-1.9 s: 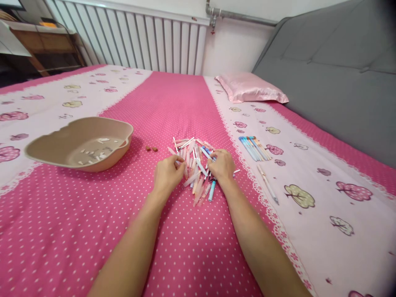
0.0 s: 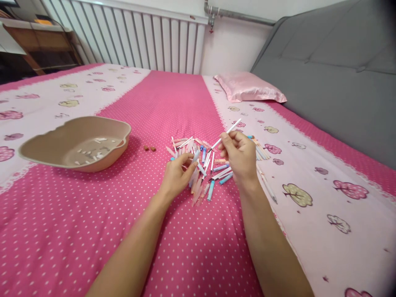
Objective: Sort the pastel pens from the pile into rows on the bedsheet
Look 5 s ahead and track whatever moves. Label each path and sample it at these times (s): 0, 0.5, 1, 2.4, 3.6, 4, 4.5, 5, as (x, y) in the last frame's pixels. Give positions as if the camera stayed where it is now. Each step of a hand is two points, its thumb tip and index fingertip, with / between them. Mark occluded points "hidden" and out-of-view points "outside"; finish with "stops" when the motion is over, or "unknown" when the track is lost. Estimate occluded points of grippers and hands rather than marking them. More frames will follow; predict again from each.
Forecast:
translucent pale blue pen grip section: (195, 158) (199, 160) (200, 158) (188, 152) (196, 155) (200, 159) (201, 159) (203, 157)
white pen refill: (226, 134) (222, 134) (213, 137) (188, 142) (200, 148) (205, 152) hidden hidden
left hand: (197, 163)/(197, 161) (200, 165)/(201, 162) (201, 164)/(201, 162) (192, 157)/(192, 155) (197, 162)/(197, 156) (198, 165)/(201, 158) stops
right hand: (220, 133)/(222, 142) (218, 134)/(220, 141) (206, 141)/(209, 148) (229, 161)/(224, 159) (219, 143)/(221, 141) (222, 137)/(222, 140) (215, 142)/(215, 145) (206, 150)/(207, 148)

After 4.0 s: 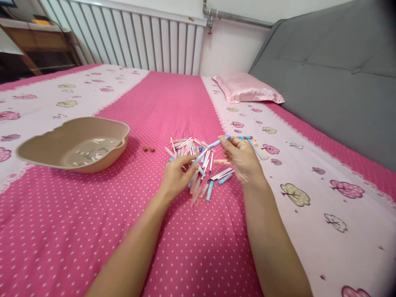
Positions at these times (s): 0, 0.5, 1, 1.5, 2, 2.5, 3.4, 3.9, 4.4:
light blue pen barrel with dark blue end: (218, 142) (213, 148) (214, 146) (211, 147) (209, 146) (207, 148) (208, 141) (209, 143) (206, 140)
right hand: (220, 137)/(220, 141) (213, 143)/(213, 146) (204, 151)/(205, 148) (204, 153)/(203, 144) (200, 153)/(201, 146) (198, 157)/(196, 149) (203, 150)/(198, 134) (197, 154)/(201, 141) (201, 151)/(197, 137)

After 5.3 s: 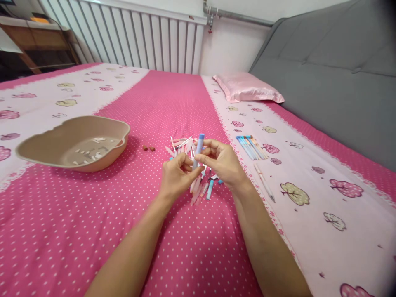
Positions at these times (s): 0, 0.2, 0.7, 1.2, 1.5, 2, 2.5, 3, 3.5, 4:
translucent pale blue pen grip section: (196, 163) (193, 157) (184, 160) (197, 162) (201, 161) (197, 157) (196, 158) (196, 158) (186, 152) (184, 152)
light blue pen barrel with dark blue end: (200, 144) (197, 140) (182, 143) (201, 148) (210, 149) (208, 148) (210, 150) (208, 148) (191, 137) (188, 137)
tiny pen clicker insert: hidden hidden hidden (214, 148) (220, 135) (220, 139) (220, 144) hidden hidden hidden
left hand: (202, 166)/(190, 170) (199, 162)/(190, 165) (190, 158)/(187, 163) (203, 168)/(200, 167) (202, 166)/(202, 161) (198, 162)/(198, 156) (197, 162)/(199, 156) (197, 162)/(197, 156) (190, 156)/(189, 150) (188, 155)/(187, 150)
right hand: (192, 157)/(193, 145) (197, 155)/(196, 142) (208, 177)/(213, 173) (215, 150)/(215, 149) (225, 136)/(222, 132) (229, 140)/(220, 137) (226, 143)/(217, 143) (222, 144)/(214, 131) (211, 150)/(205, 143) (198, 155)/(198, 145)

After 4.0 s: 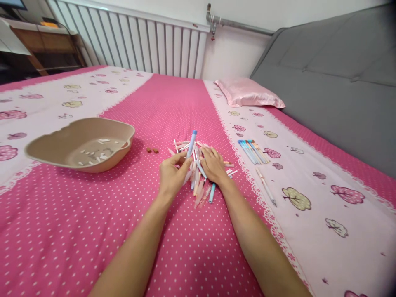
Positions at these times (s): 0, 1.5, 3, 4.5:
light blue pen barrel with dark blue end: (192, 140) (203, 146) (204, 152) (193, 134)
small blue pen end cap: hidden (219, 143) (213, 149) (192, 121)
right hand: (201, 158)/(201, 149) (213, 144)/(213, 140) (210, 150)/(208, 146) (193, 166)/(194, 162)

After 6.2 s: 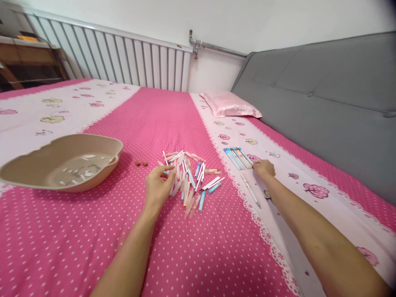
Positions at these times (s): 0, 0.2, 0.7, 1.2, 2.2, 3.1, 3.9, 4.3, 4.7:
translucent pale pink pen grip section: hidden hidden hidden hidden hidden (179, 185) (175, 172) (179, 172) (181, 174)
white pen refill: hidden hidden hidden hidden hidden hidden (204, 169) (212, 159) (211, 160)
left hand: (175, 170)/(174, 168) (175, 171)/(174, 168) (175, 170)/(174, 169) (174, 171)/(174, 169) (166, 175)/(166, 172) (178, 189)/(177, 193) (177, 175)/(175, 171) (180, 174)/(180, 169) (182, 175)/(184, 170)
right hand: (253, 165)/(254, 164) (252, 163)/(256, 164) (254, 164)/(253, 165) (253, 164)/(254, 165) (203, 171)/(199, 167) (211, 175)/(205, 170) (209, 174)/(205, 171) (218, 154)/(216, 155) (220, 149)/(216, 154)

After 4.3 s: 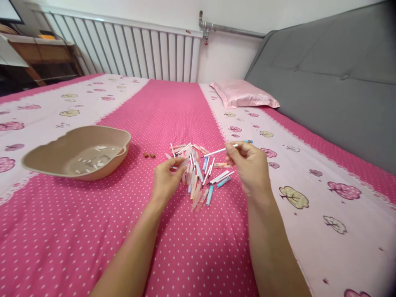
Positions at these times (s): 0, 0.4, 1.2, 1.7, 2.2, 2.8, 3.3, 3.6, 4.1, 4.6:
translucent pale pink pen grip section: (185, 163) (187, 165) (188, 167) (191, 165) (192, 166) (180, 159) (172, 158) (173, 158) (166, 155) (164, 155)
white pen refill: (220, 150) (219, 151) (210, 154) (200, 160) (196, 156) (181, 146) (171, 145) (172, 145) (164, 143) (163, 144)
left hand: (186, 166)/(187, 161) (188, 167)/(190, 161) (192, 167)/(193, 163) (195, 168)/(196, 162) (194, 169)/(194, 163) (185, 160)/(183, 154) (178, 157)/(175, 154) (178, 158)/(175, 154) (172, 156)/(168, 152) (169, 156)/(165, 153)
right hand: (227, 144)/(225, 146) (230, 138)/(225, 144) (218, 144)/(213, 150) (199, 157)/(195, 165) (207, 157)/(199, 146) (223, 152)/(221, 144) (210, 167)/(206, 165) (200, 175)/(199, 171) (205, 171)/(203, 168) (189, 180)/(188, 182)

